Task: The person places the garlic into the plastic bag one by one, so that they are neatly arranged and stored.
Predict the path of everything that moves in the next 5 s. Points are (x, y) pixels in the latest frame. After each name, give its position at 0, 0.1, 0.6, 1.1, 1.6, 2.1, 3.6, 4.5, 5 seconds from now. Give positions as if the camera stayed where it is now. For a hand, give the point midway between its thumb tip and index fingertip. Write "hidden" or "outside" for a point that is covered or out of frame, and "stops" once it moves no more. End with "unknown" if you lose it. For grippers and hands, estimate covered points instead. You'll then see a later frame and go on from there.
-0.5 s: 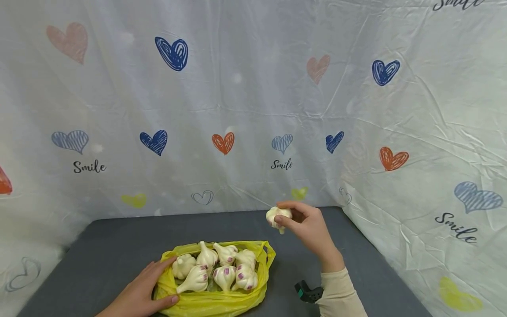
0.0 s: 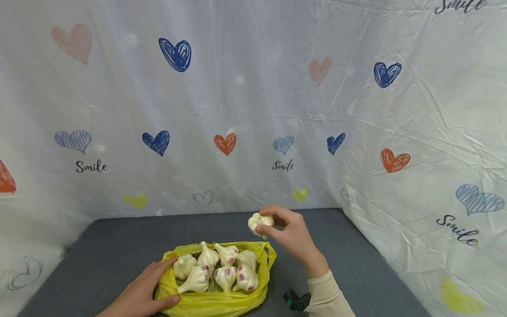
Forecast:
white garlic bulb: (260, 224) (257, 225) (246, 229) (235, 228) (219, 231) (197, 236) (174, 260) (175, 264) (173, 281)
right hand: (256, 222) (253, 224) (241, 230) (228, 228) (212, 231) (190, 236) (166, 258) (166, 262) (167, 268)

